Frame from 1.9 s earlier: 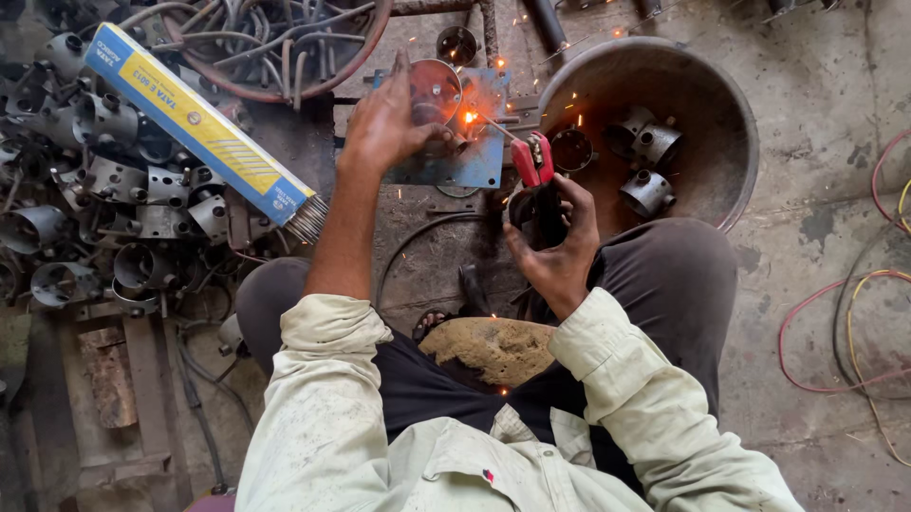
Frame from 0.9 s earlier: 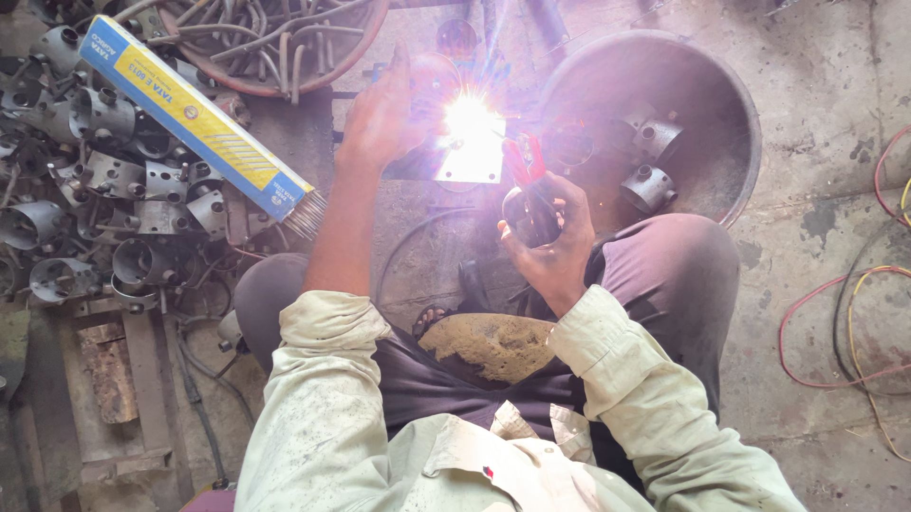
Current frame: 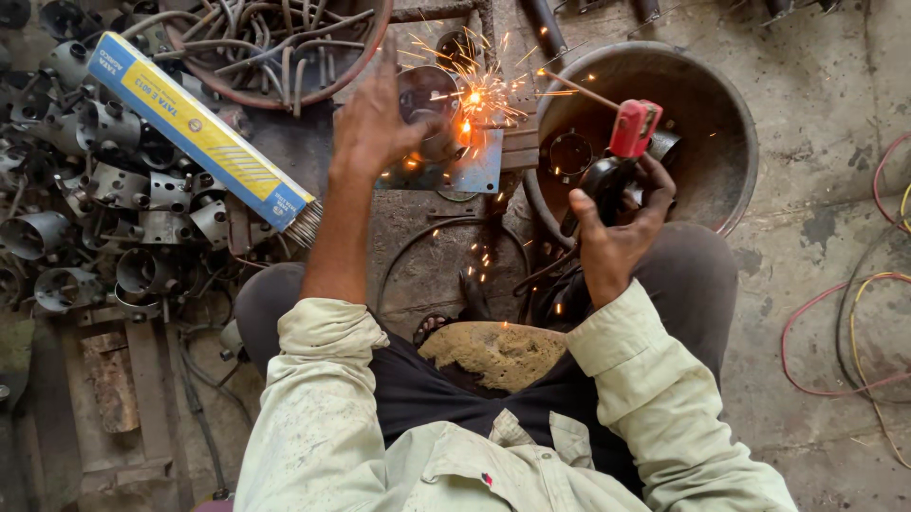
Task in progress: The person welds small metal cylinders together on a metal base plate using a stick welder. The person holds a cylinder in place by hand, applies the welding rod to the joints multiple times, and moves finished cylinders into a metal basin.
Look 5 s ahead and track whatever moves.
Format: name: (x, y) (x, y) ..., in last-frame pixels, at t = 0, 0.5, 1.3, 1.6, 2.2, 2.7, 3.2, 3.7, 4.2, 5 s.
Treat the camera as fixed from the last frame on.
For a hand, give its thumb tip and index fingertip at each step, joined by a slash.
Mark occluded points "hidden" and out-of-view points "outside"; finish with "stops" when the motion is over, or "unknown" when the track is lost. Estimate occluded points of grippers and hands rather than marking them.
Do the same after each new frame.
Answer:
red and black electrode holder: (615, 164) (633, 167) (646, 169) (632, 178) (729, 200) (717, 194) (707, 197) (706, 208) (832, 231) (817, 230)
perforated metal cylinder: (427, 100) (426, 103) (111, 100) (96, 240) hidden hidden hidden hidden hidden hidden
bent metal rod: hidden hidden hidden hidden hidden hidden (297, 67) (458, 124) (440, 138) (454, 136)
left hand: (442, 131)/(379, 34) (448, 136)/(387, 60) (102, 126)/(66, 112) (73, 262)/(129, 252) (269, 100)/(218, 61) (326, 60)/(296, 63) (338, 70)/(310, 61) (440, 137)/(452, 113) (434, 133)/(448, 125) (600, 228)/(609, 182)
right hand: (576, 192)/(643, 156) (595, 194)/(658, 159) (642, 170)/(668, 145) (635, 167)/(639, 150) (789, 196)/(736, 166) (762, 187)/(717, 167) (748, 189)/(704, 172) (744, 201)/(710, 180) (879, 244)/(845, 215) (870, 238)/(810, 210)

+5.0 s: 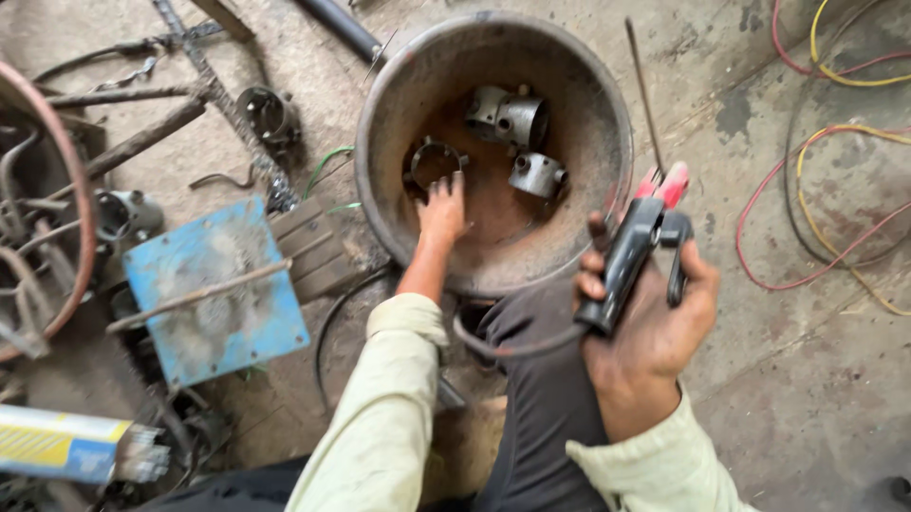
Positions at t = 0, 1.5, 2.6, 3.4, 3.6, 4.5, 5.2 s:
red and black electrode holder: (633, 249) (377, 325) (341, 338) (294, 352) (243, 405) (227, 417) (211, 433)
perforated metal cylinder: (434, 166) (129, 314) (151, 296) (131, 296) (121, 293) (131, 285) (138, 277)
bent metal rod: (202, 294) (202, 294) (118, 328) (85, 355) stops
left hand: (471, 226)/(453, 171) (7, 382)/(11, 348) (27, 356)/(36, 330) (104, 360)/(10, 312) (140, 360)/(5, 317) (143, 357)/(12, 313) (152, 346)/(27, 300)
right hand: (699, 247)/(620, 216) (376, 323)/(355, 319) (342, 344)/(337, 331) (273, 409)/(306, 336) (239, 452)/(248, 401) (238, 464)/(224, 414) (227, 474)/(207, 434)

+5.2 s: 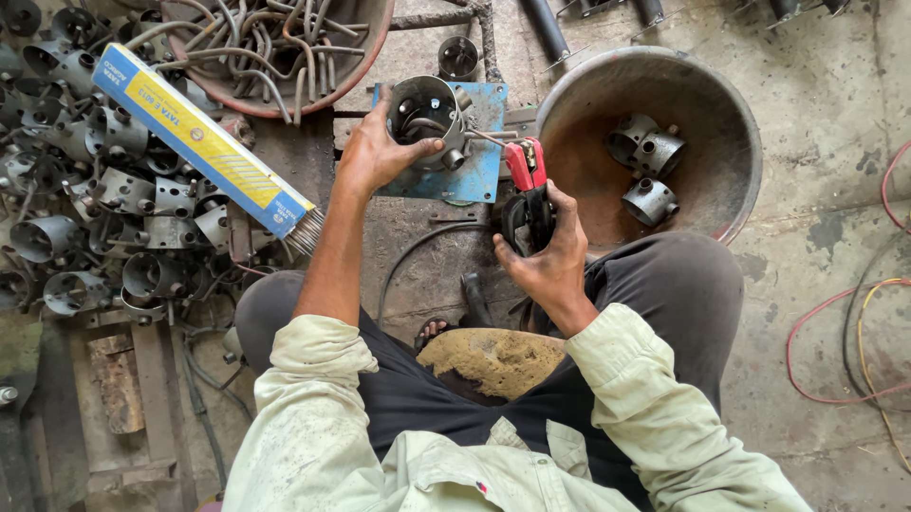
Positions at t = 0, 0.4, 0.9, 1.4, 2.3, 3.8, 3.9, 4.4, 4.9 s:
red and black electrode holder: (531, 193) (528, 196) (531, 195) (526, 196) (540, 191) (548, 190) (565, 180) (579, 172) (581, 171)
bent metal rod: (431, 127) (431, 127) (431, 127) (431, 127) (431, 127) (431, 127) (431, 127) (433, 127) (435, 154)
left hand: (443, 154)/(378, 87) (445, 151)/(380, 88) (444, 154)/(375, 88) (439, 148)/(388, 87) (443, 150)/(382, 84) (449, 150)/(382, 85) (451, 150)/(381, 85) (459, 142)/(379, 100) (433, 150)/(396, 79)
right hand: (497, 235)/(545, 186) (496, 237)/(538, 185) (497, 238)/(542, 187) (496, 234)/(541, 179) (502, 228)/(552, 183) (506, 219)/(560, 188) (515, 212)/(576, 177) (529, 206)/(590, 176) (529, 204)/(589, 175)

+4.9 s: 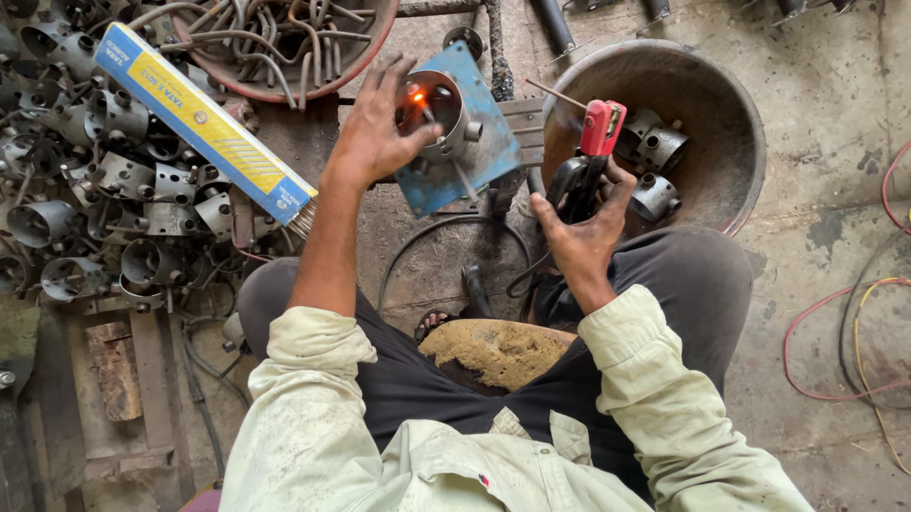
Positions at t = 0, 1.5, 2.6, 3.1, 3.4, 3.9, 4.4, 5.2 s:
red and black electrode holder: (589, 161) (532, 194) (527, 196) (527, 200) (522, 204) (519, 206) (517, 206) (570, 181)
bent metal rod: (441, 139) hidden hidden (442, 117) stops
left hand: (439, 136)/(403, 61) (440, 151)/(398, 62) (436, 148)/(396, 63) (443, 149)/(395, 65) (442, 151)/(397, 64) (427, 147)/(400, 60) (435, 149)/(397, 60) (443, 154)/(401, 59)
right hand: (535, 193)/(597, 165) (508, 229)/(547, 185) (502, 231)/(536, 193) (501, 233)/(537, 195) (499, 237)/(535, 197) (498, 237)/(531, 200) (498, 240)/(531, 200) (530, 210)/(579, 181)

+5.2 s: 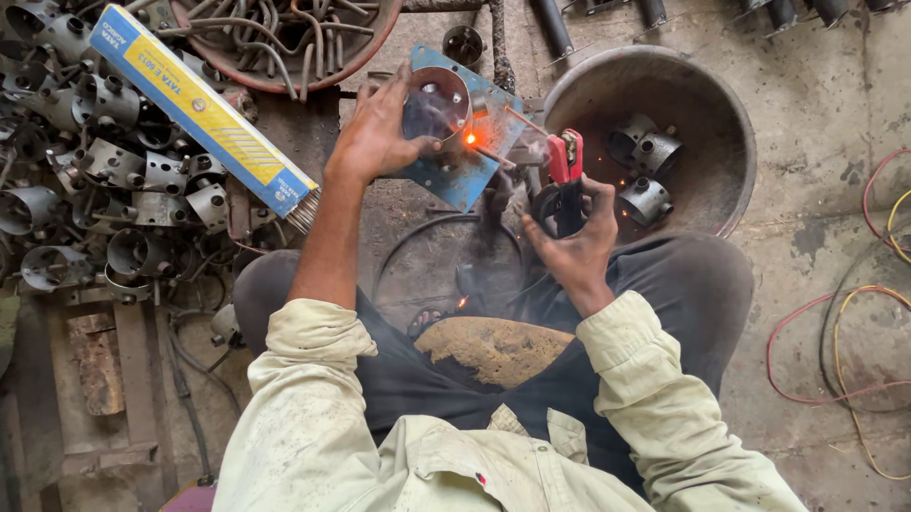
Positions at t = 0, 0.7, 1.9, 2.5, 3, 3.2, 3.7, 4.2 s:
red and black electrode holder: (567, 185) (587, 177) (627, 184) (621, 184) (630, 195) (633, 192) (629, 188) (625, 190)
perforated metal cylinder: (436, 107) (406, 80) outside hidden hidden hidden hidden hidden
bent metal rod: (443, 121) (415, 93) hidden hidden hidden hidden hidden hidden
bent metal rod: hidden hidden hidden outside (402, 128) (405, 137) (441, 126) (444, 126)
left hand: (439, 154)/(400, 57) (443, 109)/(363, 38) (349, 29)/outside outside (407, 135)/(407, 129) (410, 141)/(404, 130) (423, 119)/(435, 109) (427, 114)/(442, 108)
right hand: (526, 212)/(577, 184) (542, 202)/(596, 176) (600, 194)/(639, 178) (597, 192)/(631, 179) (605, 198)/(641, 188) (607, 196)/(644, 186) (600, 196)/(635, 185) (599, 197)/(633, 185)

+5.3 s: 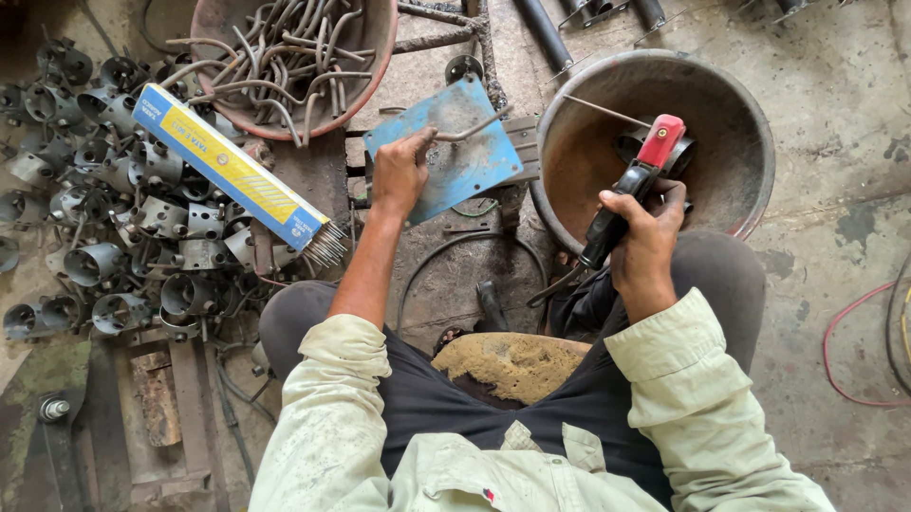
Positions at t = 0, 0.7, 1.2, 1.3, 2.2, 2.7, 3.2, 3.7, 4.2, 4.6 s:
red and black electrode holder: (633, 186) (802, 235) (829, 233) (827, 235) (769, 189) (676, 197) (657, 194) (644, 194) (618, 201) (608, 201)
perforated metal cylinder: (678, 154) (678, 154) (678, 154) (700, 171) (532, 157) (430, 160) (418, 147) (413, 150) (413, 144) (412, 136)
left hand: (426, 143)/(434, 129) (640, 188)/(637, 147) (689, 210)/(656, 168) (682, 209)/(656, 172) (483, 148)/(478, 114) (401, 145)/(397, 141) (397, 127)/(390, 134) (390, 136)/(388, 133) (386, 143)/(375, 138) (447, 178)/(410, 91)
right hand: (609, 195)/(645, 181) (869, 232)/(812, 215) (883, 240)/(831, 220) (882, 239)/(825, 219) (806, 169)/(770, 169) (703, 174)/(676, 176) (682, 171)/(654, 174) (666, 170)/(640, 174) (636, 181)/(615, 188) (615, 190)/(606, 186)

